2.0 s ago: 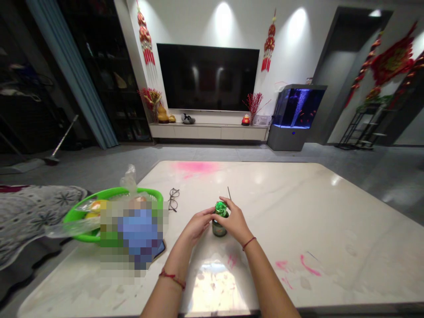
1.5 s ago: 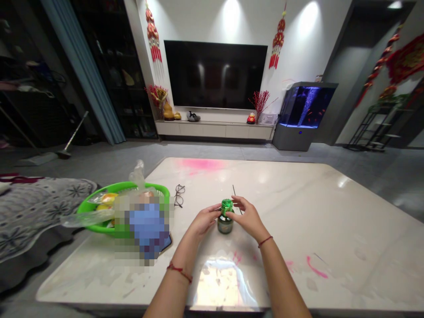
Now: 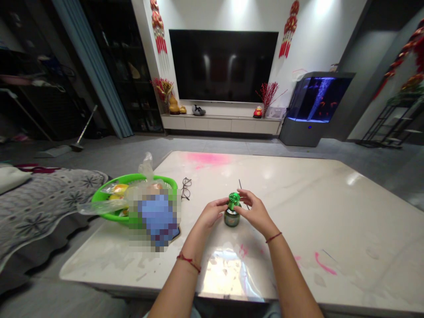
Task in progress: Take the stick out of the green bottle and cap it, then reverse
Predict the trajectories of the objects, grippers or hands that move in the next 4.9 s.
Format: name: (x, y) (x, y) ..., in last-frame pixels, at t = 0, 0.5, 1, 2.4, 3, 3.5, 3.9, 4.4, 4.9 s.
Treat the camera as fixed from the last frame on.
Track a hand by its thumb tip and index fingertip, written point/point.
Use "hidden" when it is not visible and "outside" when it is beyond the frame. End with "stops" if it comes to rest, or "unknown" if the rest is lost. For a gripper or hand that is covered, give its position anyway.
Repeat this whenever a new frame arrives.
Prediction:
green bottle cap: (234, 201) (234, 199) (237, 196) (241, 191) (242, 194) (262, 202) (266, 206) (270, 209) (270, 208)
left hand: (231, 207)/(232, 199) (231, 207)/(231, 198) (230, 207)/(233, 198) (237, 200)/(233, 192) (238, 195)/(236, 188) (236, 205)/(232, 192) (237, 217)/(229, 201) (236, 218)/(229, 202) (235, 222)/(230, 203)
right hand: (235, 207)/(236, 191) (231, 205)/(231, 191) (234, 197)/(237, 187) (244, 200)/(241, 184) (242, 201)/(241, 192) (257, 206)/(261, 203) (264, 210)/(267, 208) (267, 212)/(271, 211) (261, 203)/(267, 194)

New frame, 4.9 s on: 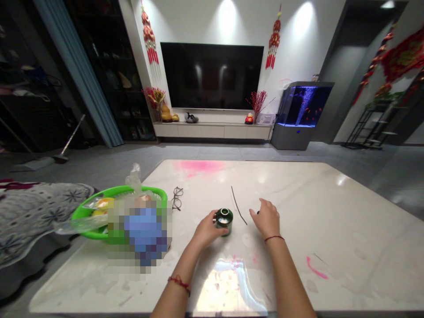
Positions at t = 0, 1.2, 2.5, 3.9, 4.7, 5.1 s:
green glass bottle: (224, 221) (214, 217) (217, 216) stops
small pale stick: hidden (228, 208) (230, 213) (218, 206) hidden hidden
left hand: (227, 232)/(222, 212) (214, 230)/(209, 210) (219, 228)/(214, 211) stops
right hand: (253, 210)/(259, 201) (237, 215)/(235, 216) (233, 205)/(232, 203) (221, 204)/(217, 204) (229, 201)/(226, 198) (242, 209)/(243, 206)

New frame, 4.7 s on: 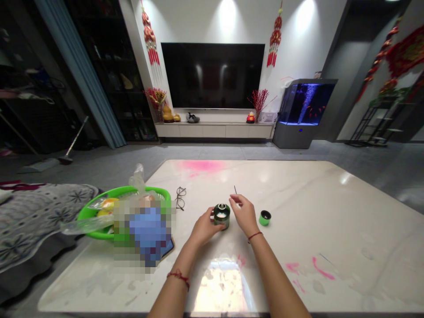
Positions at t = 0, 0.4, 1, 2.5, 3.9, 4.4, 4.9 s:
thin black reed stick: (235, 191) (235, 191) (238, 205) (221, 205) (244, 196) (259, 191) (250, 188)
left hand: (224, 227)/(219, 209) (225, 227)/(219, 209) (225, 227)/(220, 209) (191, 197)/(194, 196) (213, 199)/(212, 199) (226, 207)/(221, 198) (228, 216)/(223, 203)
right hand: (232, 200)/(230, 197) (246, 209)/(246, 206) (250, 215)/(246, 218) (246, 213)/(246, 216) (249, 197)/(250, 196) (260, 191)/(260, 192) (246, 190)/(245, 190)

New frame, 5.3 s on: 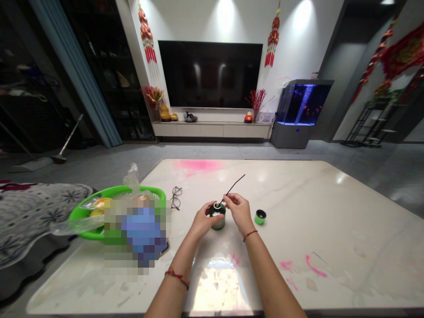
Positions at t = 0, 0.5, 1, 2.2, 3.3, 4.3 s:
green glass bottle: (218, 216) (217, 216) (217, 218) (218, 208) (217, 189) (217, 180)
thin black reed stick: (231, 189) (225, 193) (193, 163) stops
left hand: (223, 216)/(218, 203) (223, 217)/(218, 203) (213, 211)/(213, 201) (201, 201)/(204, 201) (198, 200)/(201, 199) (196, 202)/(199, 201)
right hand: (224, 196)/(224, 197) (220, 203)/(220, 202) (221, 217)/(223, 204) (210, 212)/(219, 203) (211, 194)/(218, 187) (213, 184)/(219, 179)

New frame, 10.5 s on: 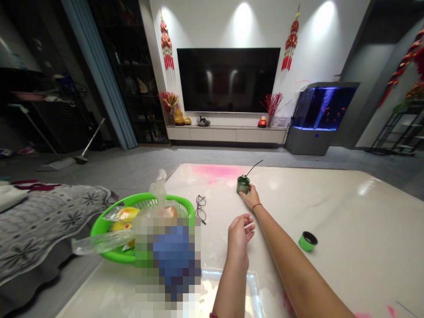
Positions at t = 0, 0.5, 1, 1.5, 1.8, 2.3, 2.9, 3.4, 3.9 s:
thin black reed stick: (253, 167) (253, 167) (253, 167) (253, 167) (253, 165) (245, 166) (241, 166) (240, 168) (243, 163)
left hand: (249, 218)/(251, 216) (254, 227)/(233, 206) (236, 230)/(236, 200) (246, 229)/(243, 233) (243, 227)/(241, 231) (249, 232)/(247, 232) (251, 232)/(249, 230) (256, 232)/(256, 233) (257, 233)/(257, 233)
right hand: (240, 193)/(246, 184) (259, 216)/(258, 204) (284, 231)/(270, 198) (263, 213)/(262, 215) (247, 176)/(250, 171) (242, 175)/(242, 174) (243, 176)/(241, 171) (243, 177)/(240, 174) (243, 171)/(242, 169)

